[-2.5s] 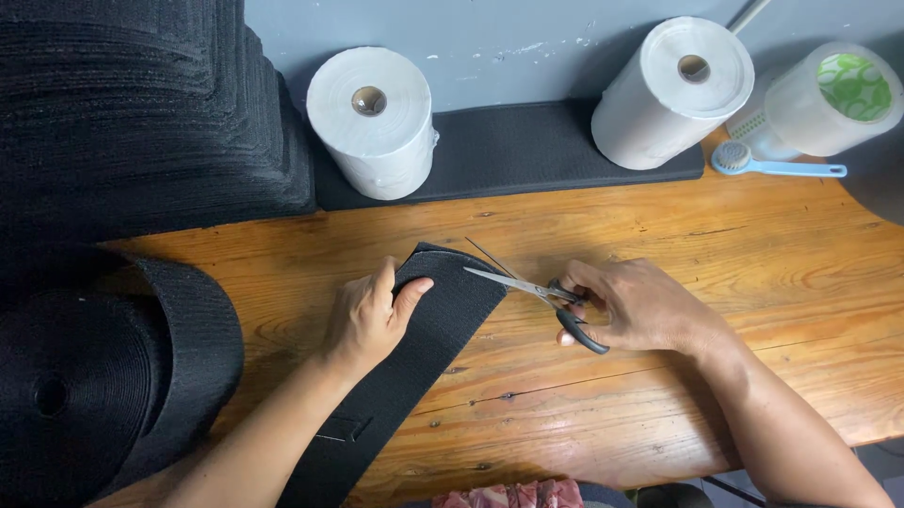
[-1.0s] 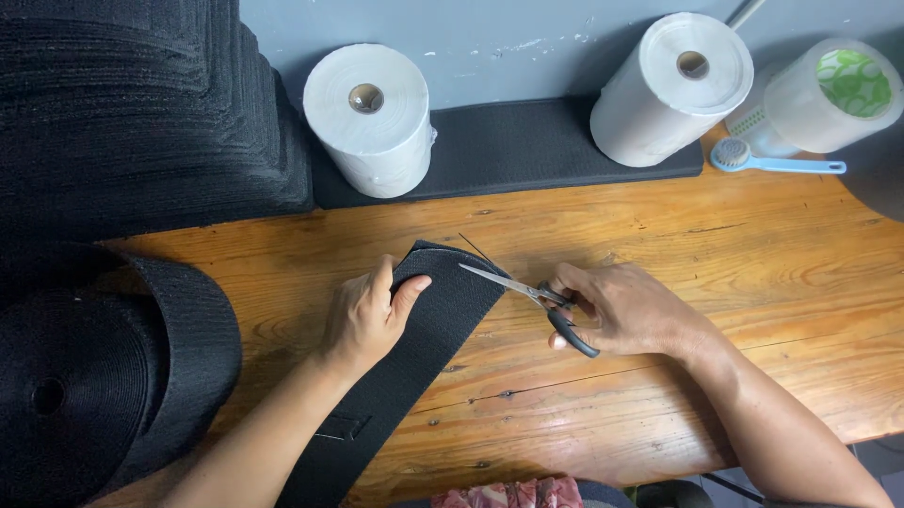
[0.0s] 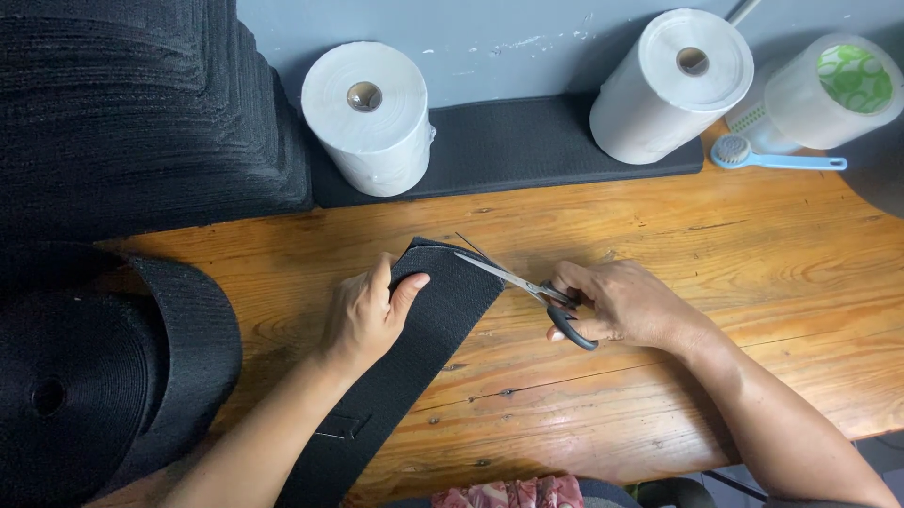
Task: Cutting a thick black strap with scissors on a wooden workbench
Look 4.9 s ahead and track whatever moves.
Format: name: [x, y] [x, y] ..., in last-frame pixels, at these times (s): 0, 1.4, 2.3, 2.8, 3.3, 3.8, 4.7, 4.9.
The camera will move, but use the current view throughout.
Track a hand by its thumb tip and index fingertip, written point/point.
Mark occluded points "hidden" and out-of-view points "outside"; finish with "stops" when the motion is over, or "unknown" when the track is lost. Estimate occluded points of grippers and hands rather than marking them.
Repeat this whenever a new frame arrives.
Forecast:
black-handled scissors: [534, 288] [529, 285] [526, 284] [521, 283] [523, 283] [520, 280] stops
right hand: [547, 336]/[569, 302] [541, 337]/[558, 298] [537, 331]/[558, 298] [531, 332]/[550, 297] [534, 330]/[556, 296] [527, 330]/[547, 293] stops

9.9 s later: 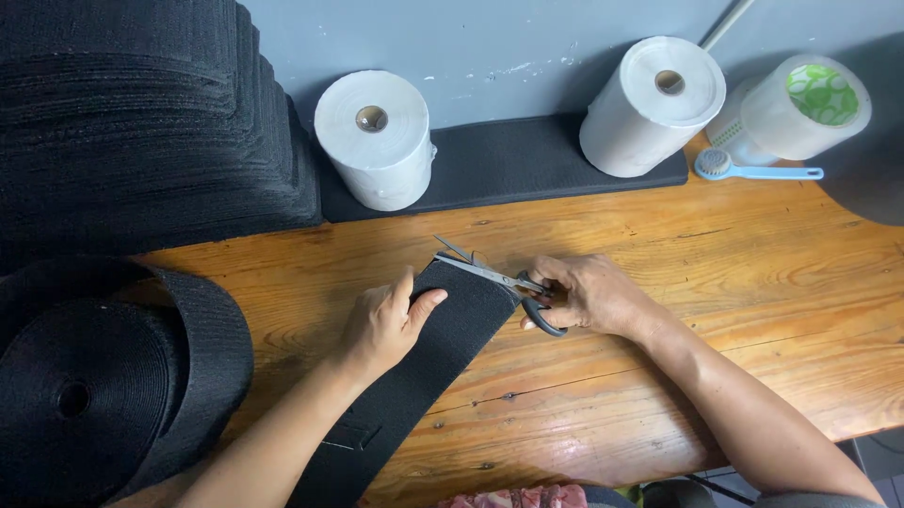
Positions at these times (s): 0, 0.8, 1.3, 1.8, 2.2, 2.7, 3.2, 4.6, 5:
left hand: [440, 292]/[414, 292] [444, 296]/[421, 289] [445, 301]/[425, 294] [448, 301]/[427, 296] [448, 303]/[427, 290] [448, 303]/[427, 291] [448, 302]/[426, 285] [454, 305]/[432, 296] [453, 304]/[433, 295]

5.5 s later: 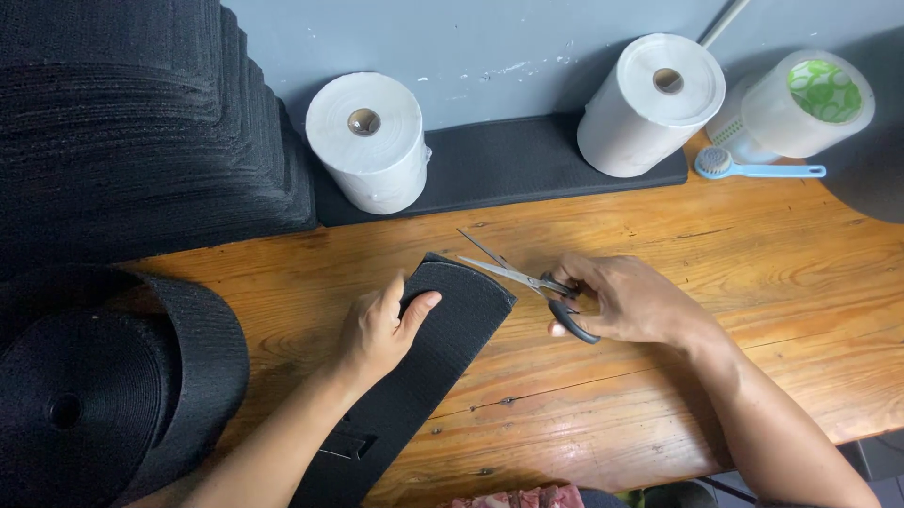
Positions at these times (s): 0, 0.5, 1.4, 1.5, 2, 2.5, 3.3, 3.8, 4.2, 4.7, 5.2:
black-handled scissors: [535, 284] [543, 305] [537, 302] [537, 301] [533, 299] [533, 299] [531, 298] stops
right hand: [546, 324]/[562, 295] [558, 347]/[566, 326] [545, 349]/[561, 308] stops

